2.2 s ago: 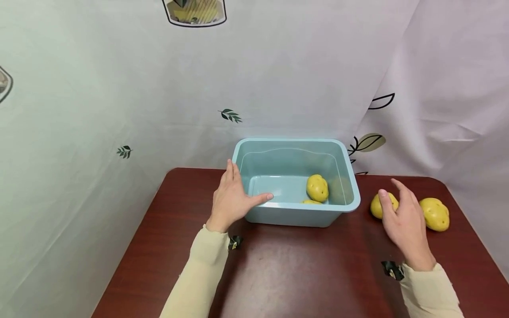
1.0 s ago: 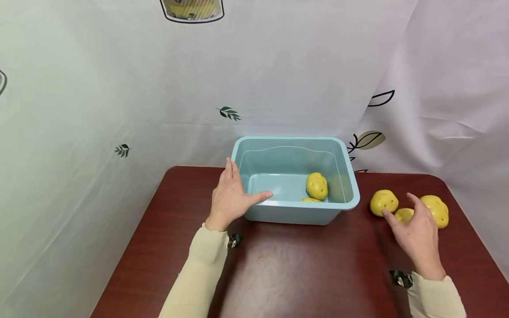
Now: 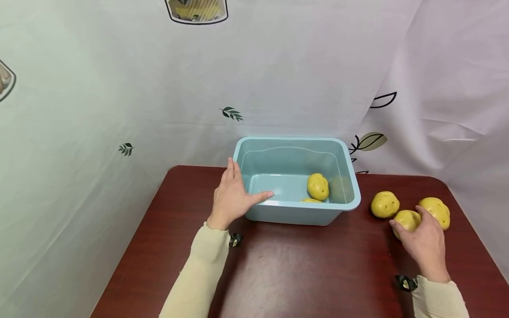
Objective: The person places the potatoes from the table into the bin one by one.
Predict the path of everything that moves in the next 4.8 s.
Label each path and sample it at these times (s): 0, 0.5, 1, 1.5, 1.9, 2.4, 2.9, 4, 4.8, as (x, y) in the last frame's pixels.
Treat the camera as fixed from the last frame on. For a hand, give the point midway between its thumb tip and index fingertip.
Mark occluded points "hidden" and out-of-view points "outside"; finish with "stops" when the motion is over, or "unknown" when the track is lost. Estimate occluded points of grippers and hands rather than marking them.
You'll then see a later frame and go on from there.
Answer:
yellow potato: (406, 223) (407, 223) (407, 223) (406, 223) (406, 222) (406, 222) (407, 222) (410, 216) (408, 207)

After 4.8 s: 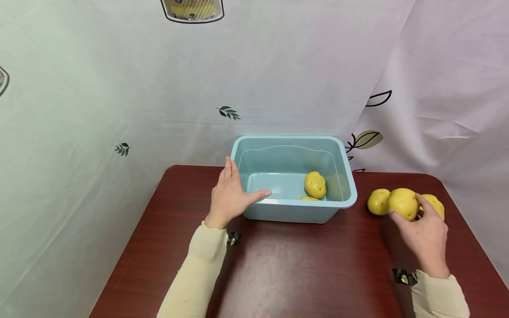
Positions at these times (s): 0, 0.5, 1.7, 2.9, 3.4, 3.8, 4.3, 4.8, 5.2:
yellow potato: (403, 204) (397, 202) (389, 192) (378, 179) (367, 173) (360, 171) (351, 170) (343, 170) (337, 171)
right hand: (407, 205) (401, 201) (391, 191) (380, 177) (368, 172) (361, 169) (352, 169) (343, 169) (336, 171)

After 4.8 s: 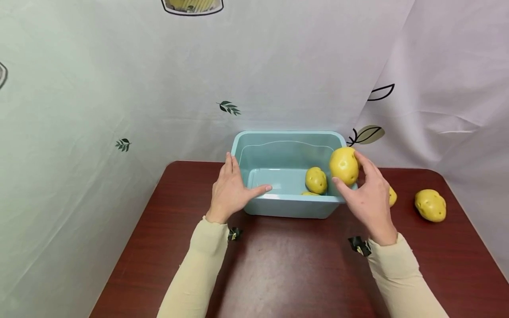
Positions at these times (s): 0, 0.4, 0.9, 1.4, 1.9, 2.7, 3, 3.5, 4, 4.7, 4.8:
yellow potato: (344, 166) (338, 167) (331, 171) (330, 174) (322, 191) stops
right hand: (344, 165) (337, 166) (330, 171) (328, 173) (333, 172) (346, 168) (354, 168) (367, 170) (374, 172) (378, 178) (379, 179)

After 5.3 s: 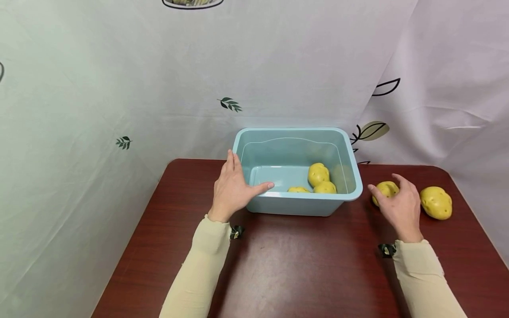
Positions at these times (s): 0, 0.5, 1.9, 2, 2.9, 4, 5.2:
yellow potato: (386, 193) (386, 193) (384, 194) (384, 194) (386, 195) (386, 190) (389, 183)
right hand: (385, 181) (385, 185) (386, 191) (386, 191) (388, 192) (388, 186) (390, 179)

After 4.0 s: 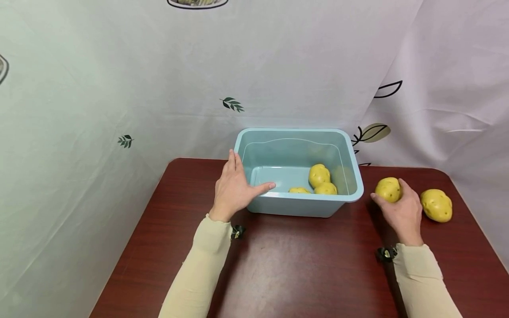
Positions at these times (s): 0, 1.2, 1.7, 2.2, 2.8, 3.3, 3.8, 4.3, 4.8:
yellow potato: (388, 191) (390, 184) (390, 180) (390, 175) (390, 170) (389, 165) (383, 160) (378, 156) (368, 154)
right hand: (389, 188) (391, 180) (390, 176) (390, 172) unknown

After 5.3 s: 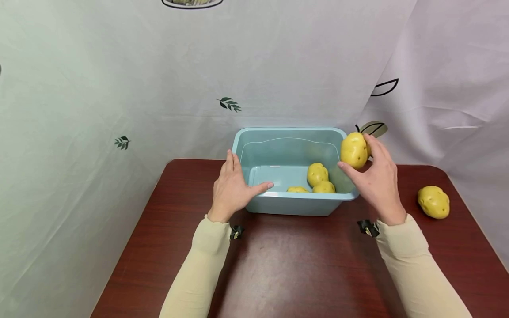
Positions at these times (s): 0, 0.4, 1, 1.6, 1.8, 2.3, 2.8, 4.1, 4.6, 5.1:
yellow potato: (355, 151) (348, 147) (341, 147) (334, 148) (332, 149) (324, 160) stops
right hand: (351, 148) (343, 145) (334, 146) (330, 146) (329, 149) (333, 150) (339, 149) (368, 151) (383, 158) (393, 165)

